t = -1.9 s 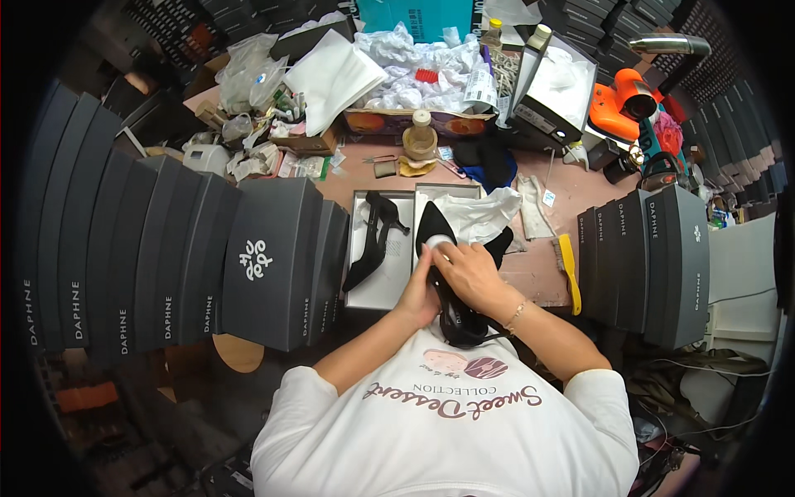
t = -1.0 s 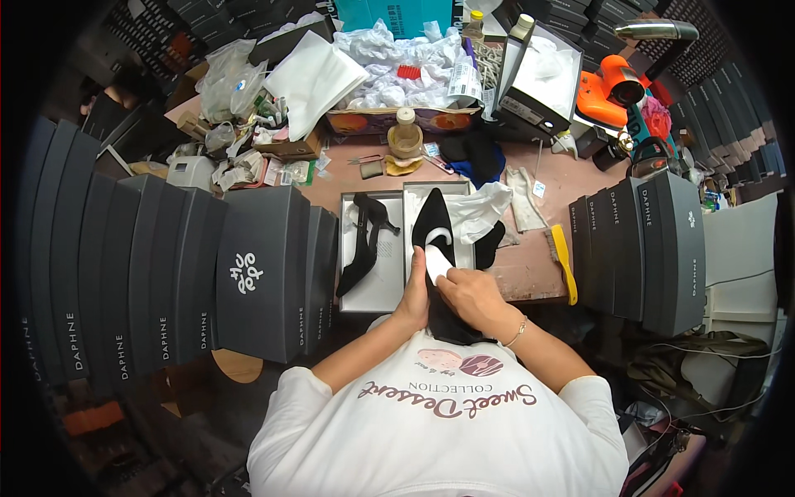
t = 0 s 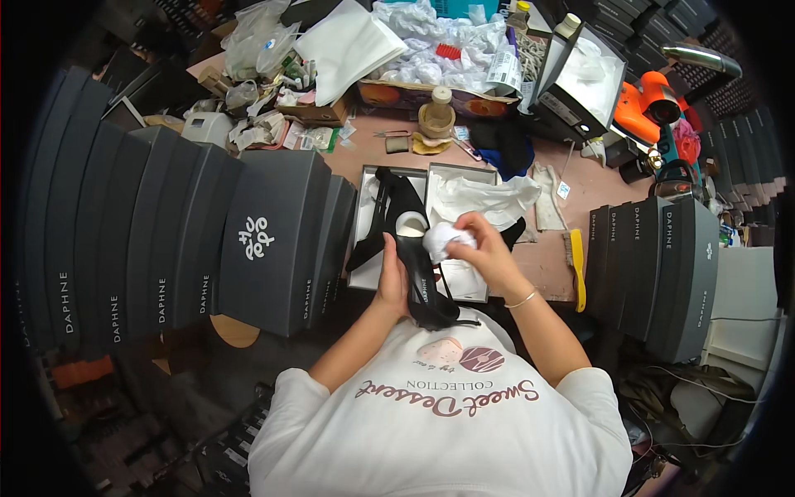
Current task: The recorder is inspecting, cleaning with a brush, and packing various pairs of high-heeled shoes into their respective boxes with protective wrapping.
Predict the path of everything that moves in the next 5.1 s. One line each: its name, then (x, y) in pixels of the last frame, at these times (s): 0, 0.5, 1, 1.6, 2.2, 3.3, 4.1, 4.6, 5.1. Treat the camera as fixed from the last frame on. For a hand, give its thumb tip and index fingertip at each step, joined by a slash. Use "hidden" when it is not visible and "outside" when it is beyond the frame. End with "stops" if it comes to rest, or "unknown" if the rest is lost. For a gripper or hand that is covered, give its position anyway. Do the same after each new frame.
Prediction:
black pointed high-heeled shoe: (415, 255) (449, 256) (479, 212) (499, 240) (492, 261) (439, 205) (478, 238) stops
black pointed high-heeled shoe: (371, 230) (371, 230) (371, 230) (371, 230) (371, 230) (371, 230) (429, 220) (398, 212) (426, 239)
yellow-handled brush: (576, 266) (576, 266) (576, 266) (576, 266) (573, 259) (462, 244) (503, 192) (420, 285) (441, 283)
crumpled white tissue wad: (447, 241) (442, 227) (480, 188) (492, 217) (471, 242) hidden hidden (461, 223) (461, 223)
left hand: (382, 233)/(429, 241) (425, 240)/(456, 258) (402, 253)/(424, 267) (450, 267)/(446, 260) (487, 265)/(487, 252) (444, 210)/(450, 209) (418, 267)/(416, 237) (400, 226)/(411, 224) (420, 263)/(439, 260)
right hand: (445, 249)/(450, 231) (447, 223)/(463, 190) (494, 184)/(513, 147) (501, 221)/(525, 188) (570, 277)/(583, 257) (461, 302)/(489, 233) (489, 226)/(488, 200) (430, 308)/(428, 275) (500, 276)/(497, 247)

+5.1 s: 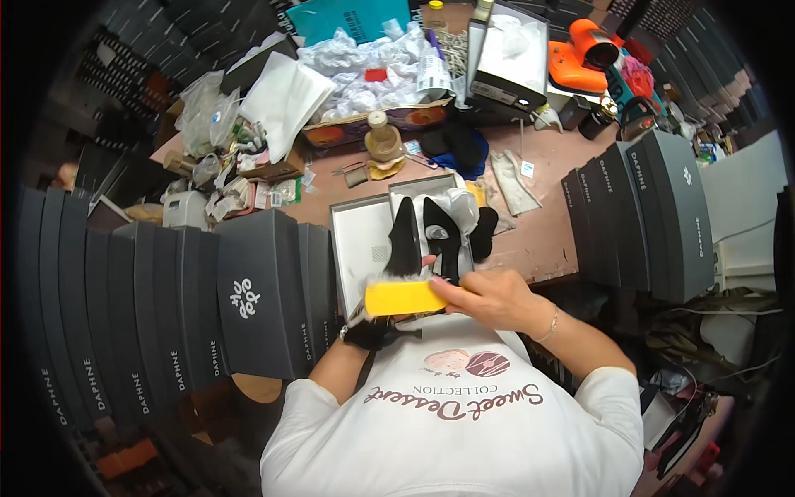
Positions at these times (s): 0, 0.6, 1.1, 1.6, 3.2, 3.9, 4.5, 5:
black pointed high-heeled shoe: (400, 258) (388, 263) (377, 277) (397, 298) (412, 279) (402, 290) (397, 290) (390, 307)
yellow-handled brush: (416, 297) (533, 189) (470, 193) (418, 204) (558, 217) stops
black oval polishing pad: (483, 234) (483, 234) (483, 234) (483, 234) (476, 147) (413, 207) hidden hidden
left hand: (399, 283)/(418, 274) (393, 252)/(414, 248) (381, 302)/(398, 336) (409, 290)/(440, 312) (384, 253)/(420, 243) (361, 259)/(398, 246) (369, 256)/(401, 239) (340, 268)/(395, 253)
right hand: (474, 274)/(459, 248) (541, 209)/(545, 198) (494, 231)/(489, 205) (410, 231)/(392, 224) (480, 158)/(471, 138) (431, 213)/(413, 194) (405, 318)/(400, 314) (390, 293)/(396, 289)

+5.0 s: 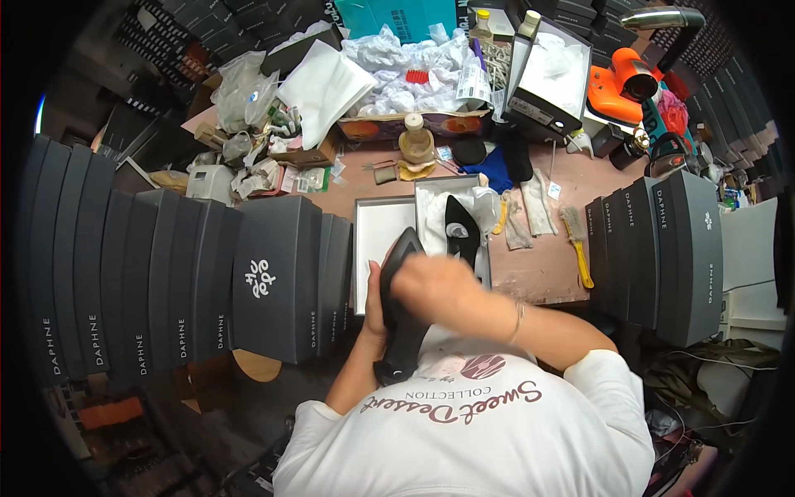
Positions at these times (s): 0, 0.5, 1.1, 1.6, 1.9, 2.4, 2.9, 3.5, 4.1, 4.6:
black pointed high-heeled shoe: (461, 232) (461, 232) (461, 232) (461, 232) (461, 232) (459, 240) (434, 242) (435, 256) (481, 267) (506, 236)
black pointed high-heeled shoe: (400, 304) (389, 298) (375, 270) (393, 253) (394, 244) (387, 242) stops
black oval polishing pad: hidden hidden (453, 284) (446, 296) (433, 284) (506, 278) (444, 279) (487, 240) (518, 211) (543, 208)
crumpled white tissue wad: (456, 230) (456, 230) (456, 230) (456, 230) (456, 230) (449, 230) hidden hidden hidden (491, 228)
left hand: (357, 259)/(413, 253) (350, 262)/(397, 255) (363, 250)/(394, 260) (376, 244)/(421, 258) (384, 241)/(413, 257) (474, 271)/(453, 241) (430, 248)/(434, 236) (408, 269)/(434, 264) (455, 320)/(469, 303) (499, 291)/(494, 253)
right hand: (403, 291)/(409, 288) (407, 351)/(395, 347) (467, 287)/(456, 278) (452, 321)/(430, 312) (449, 306)/(433, 295) (513, 284)/(508, 270) (450, 303)/(439, 284) (450, 303)/(436, 291) (518, 204)/(518, 199) (493, 243)/(501, 206)

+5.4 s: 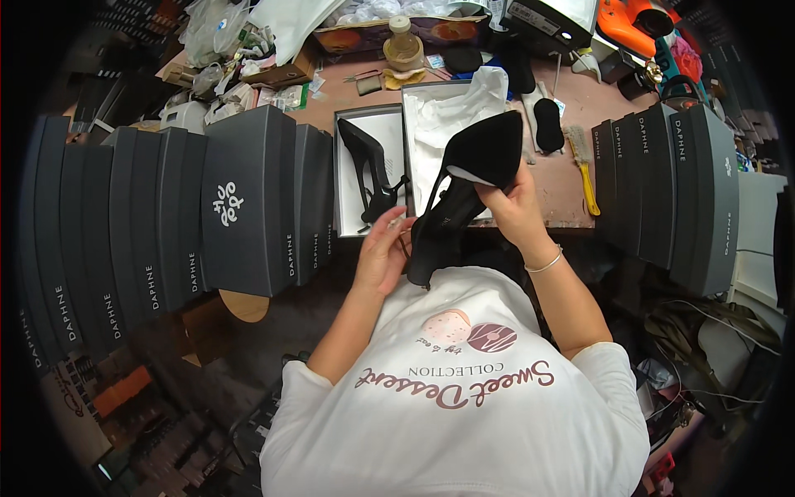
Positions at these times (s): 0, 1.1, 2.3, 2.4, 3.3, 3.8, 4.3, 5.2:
black pointed high-heeled shoe: (462, 189) (408, 213) (364, 183) (359, 175) (456, 165) (440, 192) (436, 181) (522, 191)
black oval polishing pad: (548, 125) (546, 120) (469, 198) (521, 156) (527, 140) stops
white translucent shoe bag: (465, 104) (465, 104) (465, 104) (465, 104) (465, 104) (465, 104) (465, 104) (449, 124)
crumpled white tissue wad: (470, 175) hidden hidden (328, 172) (449, 140) (439, 157) (438, 161) hidden
left hand: (397, 222)/(407, 208) (415, 183)/(436, 183) (377, 150)/(403, 147) (396, 154)/(416, 151) (461, 195)/(436, 151) (442, 199)/(463, 195) (452, 205)/(425, 172) (455, 135)/(459, 139)
right hand: (476, 185)/(482, 142) (548, 130)/(557, 115) (495, 198)/(481, 187) (521, 176)/(538, 132) (455, 242)/(488, 230) (470, 201)/(471, 174) (450, 265)/(464, 192) (589, 263)/(535, 212)

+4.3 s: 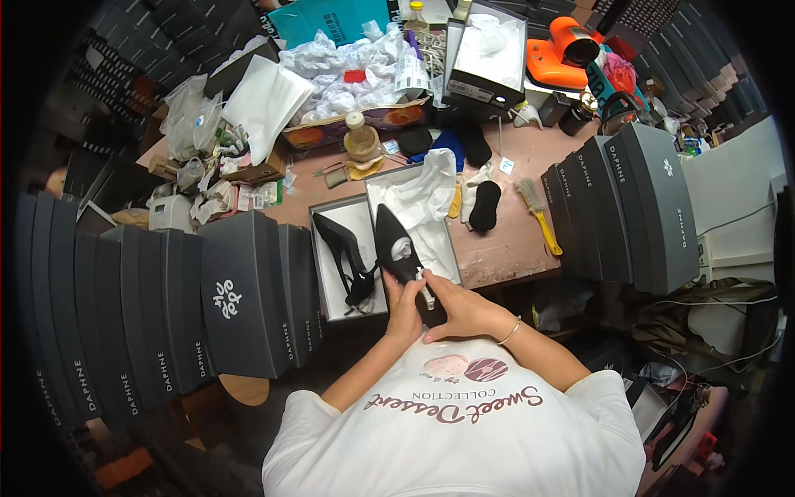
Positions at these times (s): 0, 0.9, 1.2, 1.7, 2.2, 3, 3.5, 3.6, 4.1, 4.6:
black pointed high-heeled shoe: (405, 261) (476, 257) (441, 249) (459, 267) (460, 272) (513, 249) (508, 217) (502, 220) stops
white translucent shoe bag: (424, 185) (409, 208) (380, 204) (407, 214) (406, 229) (511, 244) (505, 221) stops
white translucent shoe bag: hidden hidden hidden hidden (408, 218) (408, 218) (409, 227) (408, 223) (366, 281) (350, 367)
left hand: (421, 281)/(395, 255) (416, 218)/(420, 219) (374, 202)/(372, 196) (421, 243)/(421, 232) (419, 251)/(419, 241) (498, 345)/(519, 324) (407, 229)/(403, 232) (395, 231)/(392, 235) (383, 287)/(358, 256) (351, 375)/(351, 360)
right hand: (428, 333)/(430, 268) (544, 306)/(491, 274) (503, 294)/(454, 269) (527, 306)/(464, 284) (521, 288)/(459, 288) (505, 273)/(508, 249) (496, 267)/(496, 250) (455, 254)/(457, 231) (399, 248)/(406, 258) (394, 299)/(386, 284)

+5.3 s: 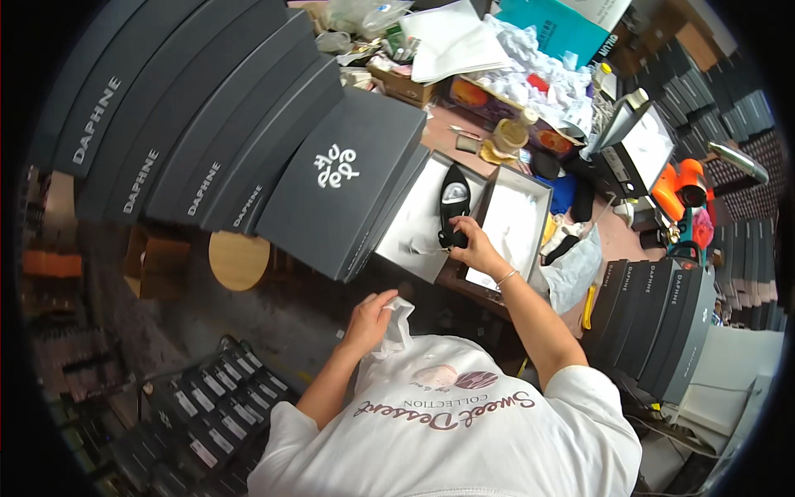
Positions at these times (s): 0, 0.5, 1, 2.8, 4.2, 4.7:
black pointed high-heeled shoe: (453, 209) (451, 226) (468, 231) (426, 389) (487, 380) (494, 351)
white translucent shoe bag: (395, 327) (450, 284) (488, 288) (361, 342) (466, 416) (517, 416)
left hand: (387, 308)/(394, 293) (442, 231)/(455, 233) (455, 240)/(465, 242) (321, 310)/(318, 305) (470, 368)/(469, 361) (499, 421)/(510, 421)
right hand: (452, 253)/(455, 234) (479, 284)/(478, 250) (522, 285)/(519, 281) (470, 372)/(445, 375) (521, 378)/(501, 373) (473, 389)/(473, 371)

